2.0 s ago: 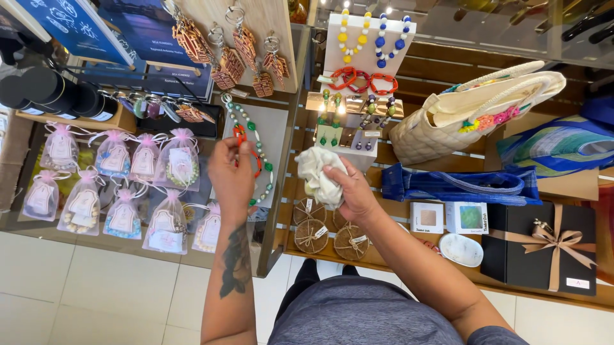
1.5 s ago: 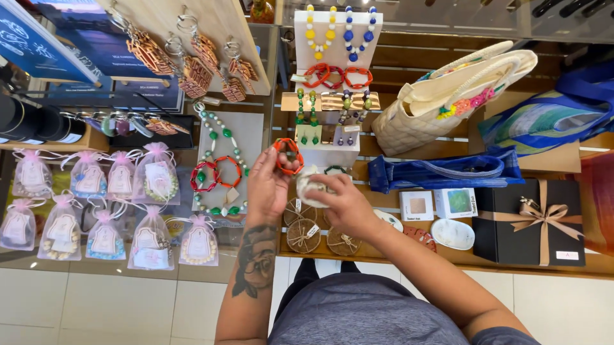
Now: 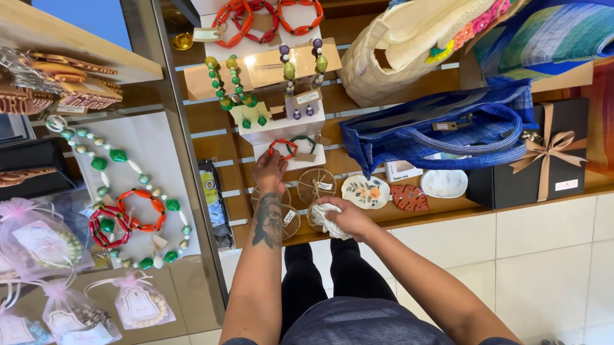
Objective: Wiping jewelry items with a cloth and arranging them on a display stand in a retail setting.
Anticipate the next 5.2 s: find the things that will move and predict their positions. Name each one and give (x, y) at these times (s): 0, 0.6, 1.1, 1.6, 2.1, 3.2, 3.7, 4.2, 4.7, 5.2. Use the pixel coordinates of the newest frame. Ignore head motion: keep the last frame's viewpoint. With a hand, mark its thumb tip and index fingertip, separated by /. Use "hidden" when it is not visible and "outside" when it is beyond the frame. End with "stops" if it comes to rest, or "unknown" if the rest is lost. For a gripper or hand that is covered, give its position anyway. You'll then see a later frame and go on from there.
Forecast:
white cloth: (328, 219) (326, 185) (316, 161) (314, 187) (289, 201) outside (253, 332) (310, 273) (325, 250) (315, 210)
dark red bead bracelet: (109, 227) (109, 227) (109, 227) (109, 227) (109, 227) (184, 253) (220, 216) (277, 218) (303, 214) (296, 177)
left hand: (276, 153)/(275, 151) (283, 158)/(278, 145) (292, 163)/(288, 146) (292, 167)/(286, 154) (232, 234)/(221, 209) outside/(145, 287) (181, 260)/(186, 246) (261, 244)/(261, 229) (303, 219)/(303, 208) (291, 178)/(288, 170)
right hand: (325, 215)/(317, 204) (328, 190)/(325, 167) (320, 185)/(305, 156) (314, 184)/(312, 166) (287, 193)/(283, 173) outside (265, 329)/(234, 322) (304, 249)/(290, 248) (313, 228)/(312, 227) (306, 185)/(304, 184)

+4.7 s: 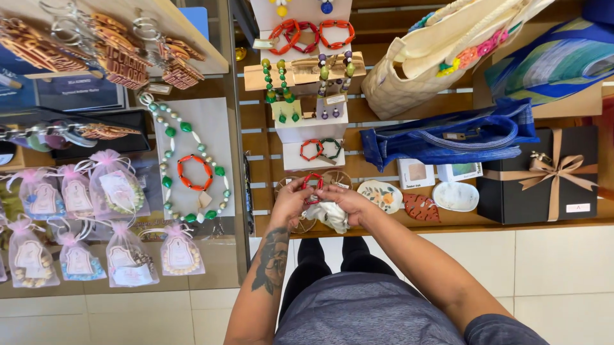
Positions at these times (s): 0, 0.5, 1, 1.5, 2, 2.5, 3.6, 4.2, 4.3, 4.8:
white cloth: (328, 213) (323, 186) (319, 178) (323, 184) (324, 183) (305, 173) (286, 175) (312, 210) (322, 179) (318, 225)
dark red bead bracelet: (312, 188) (309, 161) (299, 152) (294, 148) (282, 144) stops
orange bead bracelet with tag: (195, 172) (195, 172) (195, 172) (195, 172) (195, 172) (195, 172) (242, 157) (273, 164) (284, 167) (274, 162)
left hand: (312, 187)/(313, 180) (304, 160)/(303, 154) (294, 151)/(293, 148) (289, 148)/(283, 143) (296, 155)/(283, 145) (260, 172)/(258, 161) (184, 183)/(230, 168) (252, 169)/(262, 167) (263, 172)/(269, 173) (243, 161)/(256, 168)
right hand: (319, 191)/(319, 193) (317, 163)/(315, 164) (313, 163)/(310, 159) (319, 171)/(315, 169) (323, 170)/(321, 162) (309, 155)/(298, 150) (304, 147)/(290, 131) (317, 211)/(307, 195) (327, 182)/(322, 162) (324, 223)/(309, 212)

